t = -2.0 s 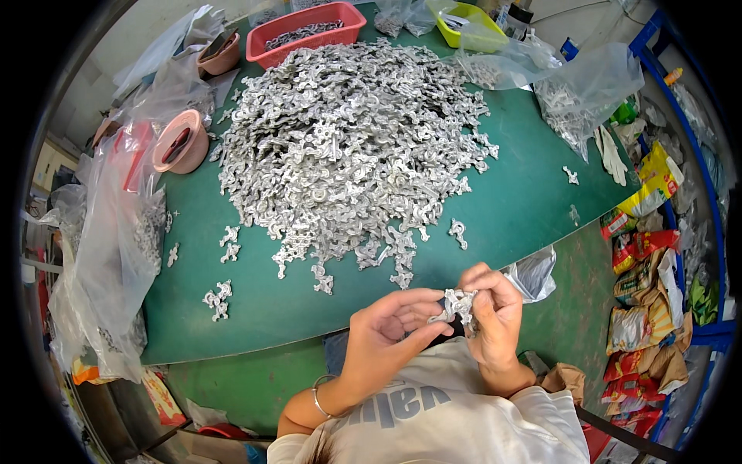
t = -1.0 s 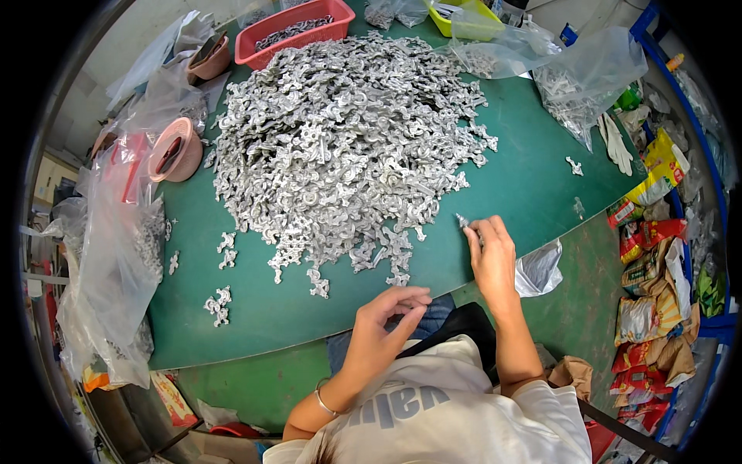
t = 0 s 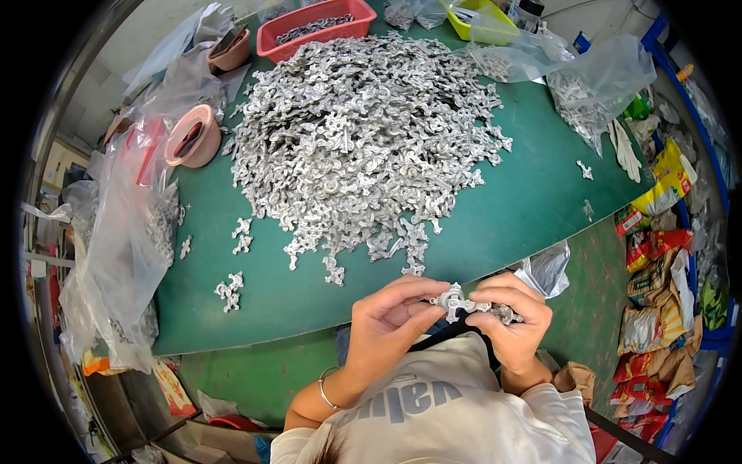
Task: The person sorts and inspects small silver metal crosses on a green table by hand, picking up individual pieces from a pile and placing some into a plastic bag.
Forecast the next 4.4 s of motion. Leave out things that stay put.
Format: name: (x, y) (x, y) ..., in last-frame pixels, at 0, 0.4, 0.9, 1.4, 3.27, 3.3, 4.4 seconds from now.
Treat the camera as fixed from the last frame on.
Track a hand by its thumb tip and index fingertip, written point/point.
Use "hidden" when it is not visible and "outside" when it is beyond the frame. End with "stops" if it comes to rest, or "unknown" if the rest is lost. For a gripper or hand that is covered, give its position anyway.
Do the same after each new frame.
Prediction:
bunch of silver metal crosses: (504, 313) (506, 317) (504, 311) (494, 263) (478, 315) (478, 314) hidden
silver metal cross: (454, 302) (455, 305) (453, 303) (316, 276) (233, 284) (233, 284) hidden
left hand: (437, 313)/(444, 284) (437, 316)/(446, 288) (440, 317)/(448, 283) (307, 279)/(310, 265) (393, 302)/(399, 282) (393, 302)/(399, 282) (259, 241)/(249, 224)
right hand: (463, 317)/(472, 294) (464, 320)/(476, 296) (464, 315)/(477, 296) (461, 263)/(465, 255) (445, 312)/(442, 299) (444, 312)/(442, 299) (428, 271)/(437, 255)

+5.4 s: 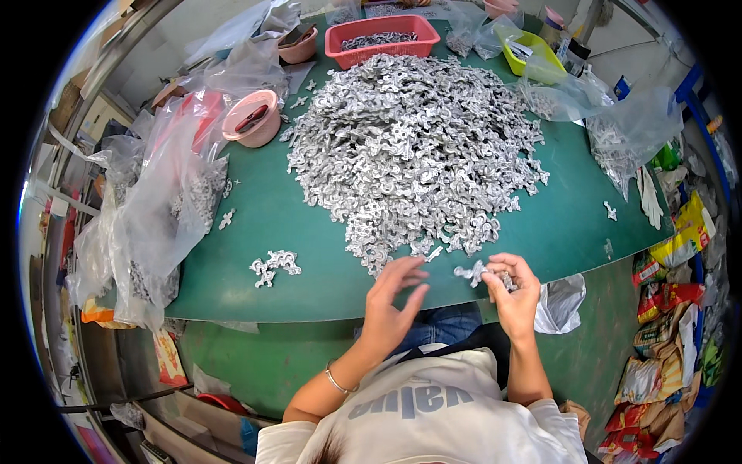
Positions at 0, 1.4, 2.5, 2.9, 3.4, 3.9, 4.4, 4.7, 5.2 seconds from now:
bunch of silver metal crosses: (506, 280) (508, 309) (518, 302) (520, 303) hidden hidden hidden hidden hidden
silver metal cross: (474, 273) (468, 302) (480, 295) (488, 304) (556, 241) (623, 210) (612, 211) stops
left hand: (418, 287)/(420, 264) (438, 319)/(442, 304) (447, 305)/(451, 299) (454, 314)/(465, 313) (461, 299)/(466, 263) (458, 298)/(465, 277) (457, 299)/(462, 279) (457, 302)/(462, 283) (457, 296)/(461, 279)
right hand: (487, 274)/(489, 269) (484, 298)/(479, 291) (498, 292)/(492, 291) (502, 296)/(499, 296) (569, 249)/(561, 252) (626, 221)/(622, 221) (606, 224)/(606, 223) (574, 228)/(575, 229) (621, 221)/(625, 223)

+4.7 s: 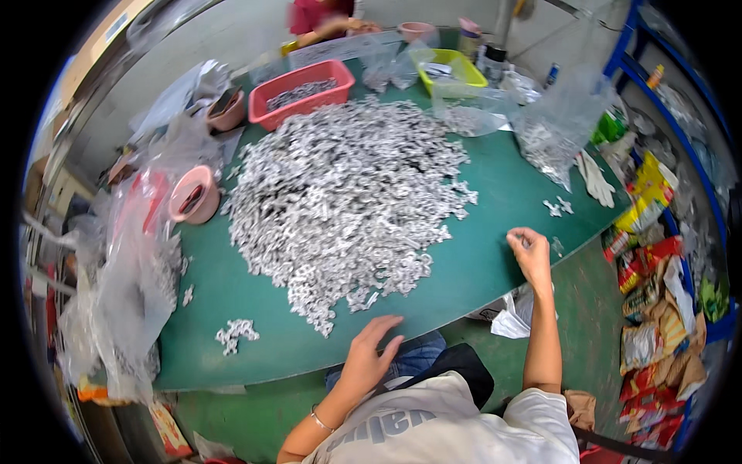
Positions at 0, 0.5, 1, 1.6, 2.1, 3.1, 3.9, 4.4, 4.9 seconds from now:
bunch of silver metal crosses: hidden hidden hidden (492, 347) (485, 350) (477, 348) (479, 339) (485, 333) (493, 325)
silver metal cross: (565, 205) (565, 204) (529, 245) (439, 352) (435, 357) (431, 350) (439, 342) (449, 337) (470, 323)
left hand: (401, 341)/(400, 323) (399, 335)/(399, 319) (431, 333)/(433, 310) (417, 351)/(422, 333) (416, 356)/(421, 340) (413, 357)/(415, 341) (414, 345)/(422, 331) (420, 342)/(429, 328) (430, 329)/(439, 319)
right hand: (512, 237)/(514, 236) (566, 211)/(572, 211) (533, 253)/(531, 254) (461, 339)/(463, 328) (456, 347)/(460, 336) (447, 345)/(451, 325) (457, 331)/(451, 315) (465, 324)/(456, 314) (474, 314)/(471, 310)

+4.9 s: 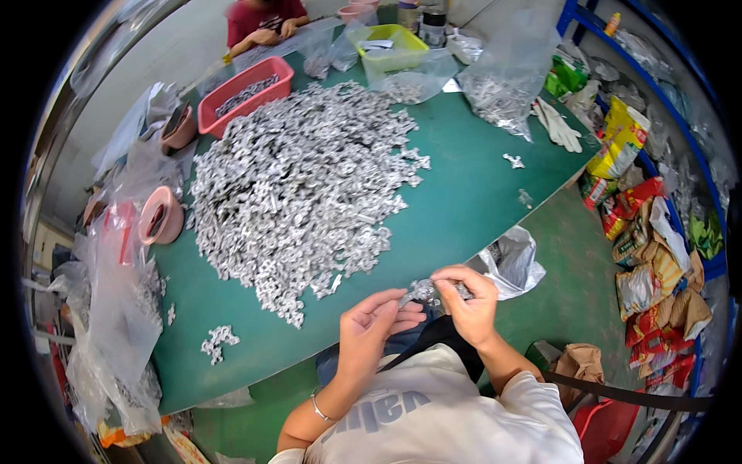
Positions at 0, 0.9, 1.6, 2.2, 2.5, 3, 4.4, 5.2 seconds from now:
bunch of silver metal crosses: (463, 290) (468, 281) hidden hidden hidden hidden (399, 326) (384, 313)
silver metal cross: (422, 290) (436, 283) (541, 159) (543, 157) (538, 151) stops
silver metal cross: hidden hidden hidden hidden hidden (369, 216) (354, 330) (358, 303)
left hand: (394, 303)/(404, 292) (408, 292)/(421, 291) (406, 298)/(406, 280) (405, 296)/(410, 285) (397, 299)/(403, 288) (390, 303)/(396, 292) (329, 343)/(326, 330) (328, 313)/(341, 316)
right hand: (440, 281)/(437, 277) (454, 270)/(443, 272) (548, 172)/(546, 169) (539, 163)/(550, 164) (536, 157)/(544, 155) (370, 224)/(370, 213) (371, 333)/(362, 314) (372, 285)/(371, 298)

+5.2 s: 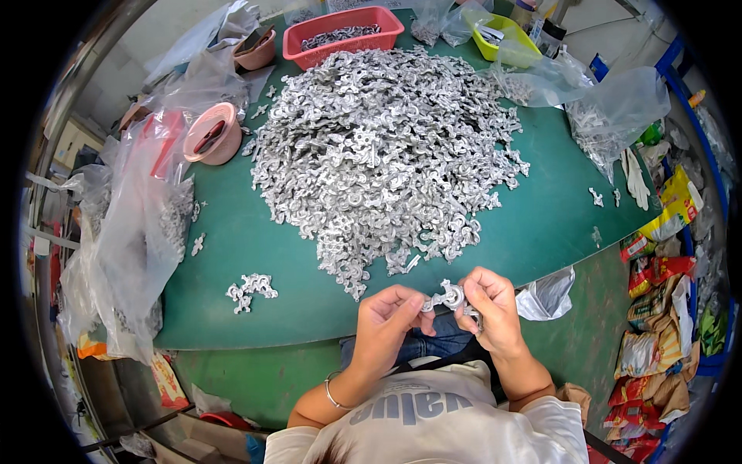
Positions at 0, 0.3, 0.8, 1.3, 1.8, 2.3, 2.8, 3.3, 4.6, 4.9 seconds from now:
bunch of silver metal crosses: (473, 313) (481, 292) (494, 247) (487, 297) (500, 293) (503, 295) (504, 306) (505, 318) (380, 307) (400, 306)
silver metal cross: (450, 296) (435, 291) (251, 292) hidden hidden hidden hidden hidden hidden hidden
silver metal cross: hidden hidden (472, 233) (454, 281) (454, 288) (458, 289) (458, 287) (456, 290) hidden hidden
left hand: (416, 299)/(426, 304) (400, 292)/(410, 295) (259, 298)/(252, 289) (437, 300)/(435, 275) (436, 297)/(438, 287) (439, 297)/(444, 292) (441, 292)/(446, 280) (436, 296)/(440, 277) (290, 293)/(257, 270) (303, 310)/(277, 279)
right hand: (470, 282)/(463, 294) (458, 282)/(458, 283) (478, 237)/(483, 230) (483, 265)/(481, 271) (478, 290)/(476, 275) (484, 282)/(482, 292) (482, 283)/(481, 294) (470, 307)/(481, 295) (358, 308)/(356, 298) (373, 305)/(369, 293)

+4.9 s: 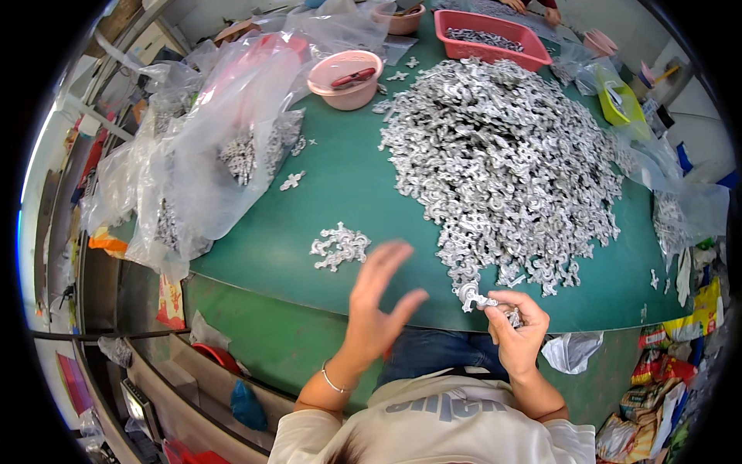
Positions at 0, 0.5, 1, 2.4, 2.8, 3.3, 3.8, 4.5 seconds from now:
bunch of silver metal crosses: (514, 318) (545, 344) (553, 350) (552, 357) (557, 356) (562, 348) (563, 343) hidden
silver metal cross: (471, 297) (504, 318) (515, 323) (520, 320) (526, 324) stops
left hand: (417, 292)/(406, 253) (486, 322)/(493, 304) (496, 327)/(506, 310) (514, 332)/(526, 301) (514, 319)/(527, 304) (515, 320)/(528, 303) (513, 313)/(514, 324) (511, 310)/(516, 327)
right hand: (487, 309)/(489, 297) (514, 335)/(526, 319) (523, 340)/(537, 324) (520, 346)/(536, 333) (524, 346)/(541, 334) (533, 341)/(548, 330) (546, 333)/(550, 332) (555, 327)/(551, 327)

